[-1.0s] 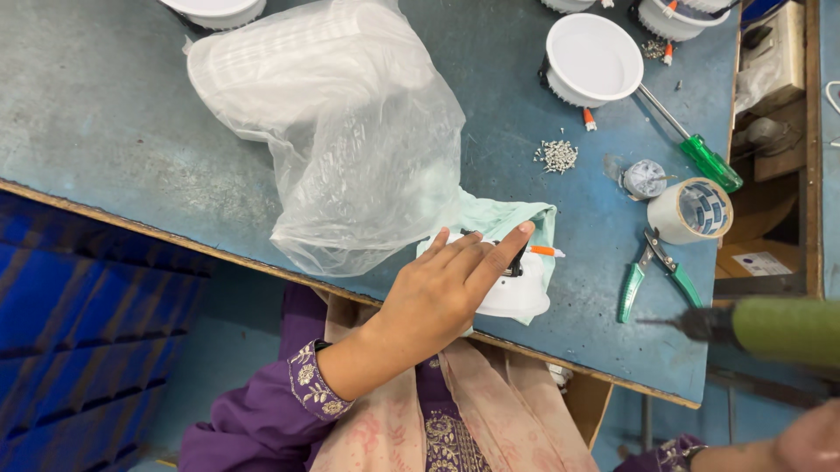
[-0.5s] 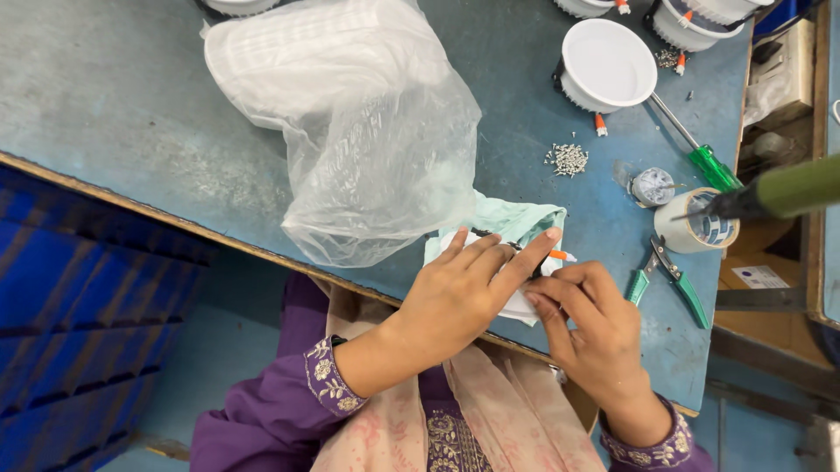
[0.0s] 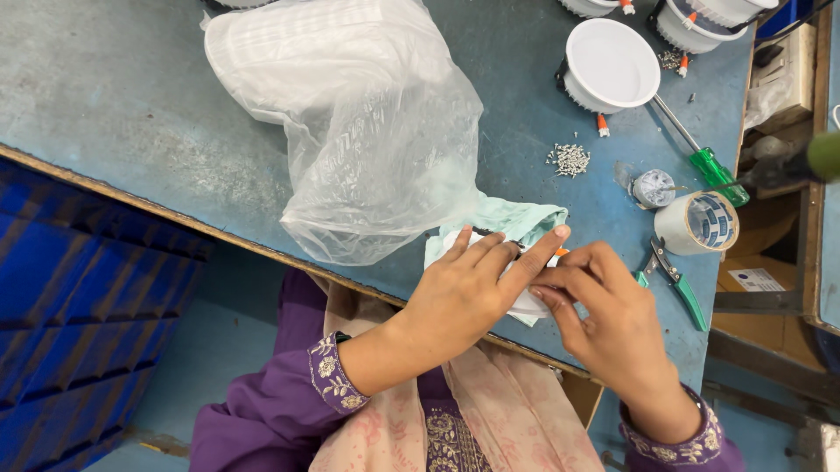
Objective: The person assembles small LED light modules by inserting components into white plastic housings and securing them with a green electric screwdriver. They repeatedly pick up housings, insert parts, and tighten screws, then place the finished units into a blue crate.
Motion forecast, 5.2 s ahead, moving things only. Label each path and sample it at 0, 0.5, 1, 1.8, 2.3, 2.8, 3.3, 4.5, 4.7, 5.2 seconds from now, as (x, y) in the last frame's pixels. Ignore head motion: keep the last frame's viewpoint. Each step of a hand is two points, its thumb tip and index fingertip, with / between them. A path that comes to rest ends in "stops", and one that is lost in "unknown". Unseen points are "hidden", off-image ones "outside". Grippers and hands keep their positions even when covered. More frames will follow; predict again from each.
white plastic LED housing: (509, 281) (511, 276) (512, 274) (517, 266) (516, 267) (514, 266) (516, 267) (498, 233) (474, 198) (411, 170)
green electric screwdriver: (807, 161) (807, 161) (807, 161) (772, 248) (726, 331) (702, 316) (686, 300) (838, 350) (820, 359) (805, 303)
left hand: (516, 280)/(555, 222) (516, 278)/(555, 219) (519, 276)/(556, 217) (488, 257)/(544, 202) (484, 260)/(543, 203) (488, 258)/(540, 201) (506, 263)/(556, 203) (467, 228)/(492, 162) (441, 183)/(426, 142) (375, 179)/(389, 152)
right hand: (543, 291)/(541, 277) (550, 284)/(547, 274) (555, 280)/(555, 278) (811, 209)/(822, 212) (827, 358)/(821, 358) (781, 299)/(812, 318) outside/(827, 339) outside outside (795, 286)/(811, 255)

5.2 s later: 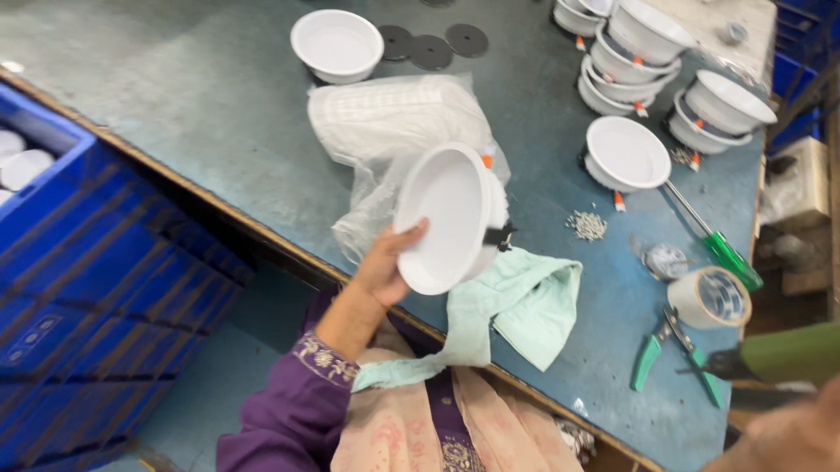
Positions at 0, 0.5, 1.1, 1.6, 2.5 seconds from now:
white plastic LED housing: (450, 218) (243, 107) (262, 77) stops
green electric screwdriver: (790, 357) (836, 252) stops
mint green cloth: (505, 302) (505, 302) (505, 302) (505, 302) (528, 311)
left hand: (419, 222)/(432, 204) (233, 92)/(198, 104) (370, 54)/(389, 46) (476, 128)/(498, 123) (500, 283)/(517, 271)
right hand: (803, 363)/(821, 338) (567, 356)/(584, 341) (563, 364)/(565, 371) (549, 361)/(551, 367) (530, 358)/(532, 362)

